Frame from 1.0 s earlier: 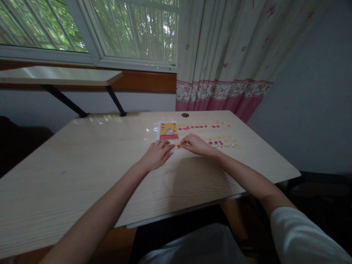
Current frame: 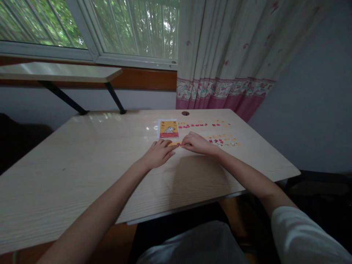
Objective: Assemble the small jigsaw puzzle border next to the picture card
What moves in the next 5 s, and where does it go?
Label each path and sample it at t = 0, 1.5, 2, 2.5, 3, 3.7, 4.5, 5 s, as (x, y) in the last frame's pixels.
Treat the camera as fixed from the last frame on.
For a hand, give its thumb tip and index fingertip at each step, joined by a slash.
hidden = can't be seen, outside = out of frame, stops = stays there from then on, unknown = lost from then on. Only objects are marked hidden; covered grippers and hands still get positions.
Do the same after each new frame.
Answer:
left hand: (174, 153)/(178, 146) (174, 154)/(178, 146) (172, 154)/(175, 145) (156, 147)/(160, 146) stops
right hand: (182, 147)/(182, 147) (181, 147)/(179, 148) (183, 145)/(180, 145) (183, 145)/(178, 146) (184, 146)/(178, 147) (193, 136)/(188, 136) (201, 130)/(199, 130) (192, 123)/(189, 123)

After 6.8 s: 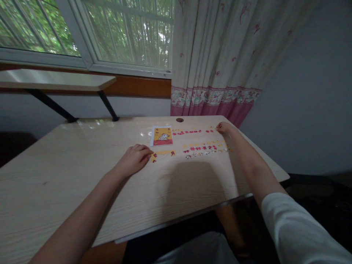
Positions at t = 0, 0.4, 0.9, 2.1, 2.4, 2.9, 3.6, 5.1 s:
yellow puzzle piece with dark markings: hidden hidden hidden hidden hidden (175, 131) (174, 130) (168, 152)
right hand: (218, 130)/(217, 129) (217, 131)/(217, 131) (220, 129)/(218, 128) (223, 130)/(220, 130) (196, 129)/(194, 130) (177, 130)/(176, 130) (175, 132)/(176, 133) (168, 156)/(169, 154)

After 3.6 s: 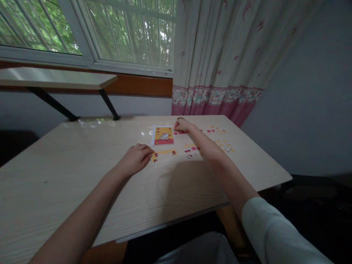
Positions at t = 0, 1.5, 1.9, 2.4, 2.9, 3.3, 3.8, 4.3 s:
yellow puzzle piece with dark markings: (175, 130) (170, 152) (169, 155) (170, 153) (174, 146) (175, 145) (182, 139) (181, 139)
right hand: (176, 132)/(177, 132) (169, 155)/(170, 154) (171, 157)/(171, 157) (170, 156)/(171, 152) (176, 151)/(175, 147) (177, 150)/(177, 146) (183, 140)/(183, 140) (182, 130)/(182, 130)

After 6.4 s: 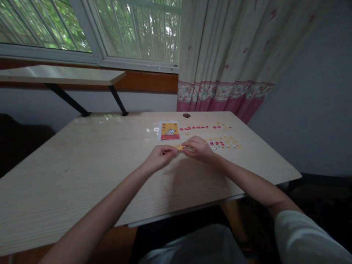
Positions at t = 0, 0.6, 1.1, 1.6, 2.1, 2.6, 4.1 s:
yellow puzzle piece with dark markings: (186, 134) (186, 134) (186, 134) (186, 134) (186, 134) (188, 134) (180, 150)
left hand: (177, 152)/(179, 153) (164, 150)/(166, 151) (163, 150)/(164, 150) (161, 149)/(163, 150) (161, 149)/(163, 150) (161, 149)/(162, 150) (174, 150)/(175, 151)
right hand: (181, 150)/(181, 147) (183, 153)/(183, 151) (183, 153)/(182, 152) (184, 152)/(180, 150) (188, 140)/(188, 140) (189, 136)/(189, 136) (182, 152)/(182, 149)

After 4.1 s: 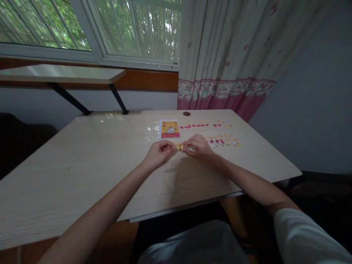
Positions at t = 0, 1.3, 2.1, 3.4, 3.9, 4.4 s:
left hand: (174, 148)/(175, 149) (175, 158)/(181, 155) (160, 149)/(163, 146) (163, 147)/(165, 145) stops
right hand: (182, 149)/(182, 147) (186, 154)/(184, 154) (181, 150)/(180, 146) (182, 147)/(180, 143) (189, 144)/(181, 145) (189, 147)/(181, 149)

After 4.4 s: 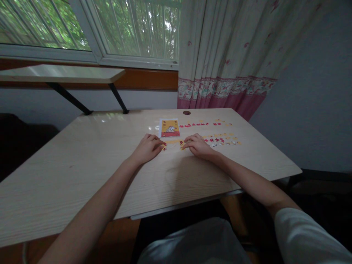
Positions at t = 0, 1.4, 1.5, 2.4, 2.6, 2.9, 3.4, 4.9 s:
yellow puzzle edge piece: (219, 120) (219, 120) (219, 120) (219, 120) (219, 120) (219, 120) (180, 132) (163, 150)
right hand: (189, 146)/(181, 148) (189, 147)/(183, 150) (189, 147)/(183, 150) (221, 122)/(218, 120) (220, 122)/(218, 121) (221, 121)/(220, 121) (181, 134)/(180, 133) (165, 153)/(165, 150)

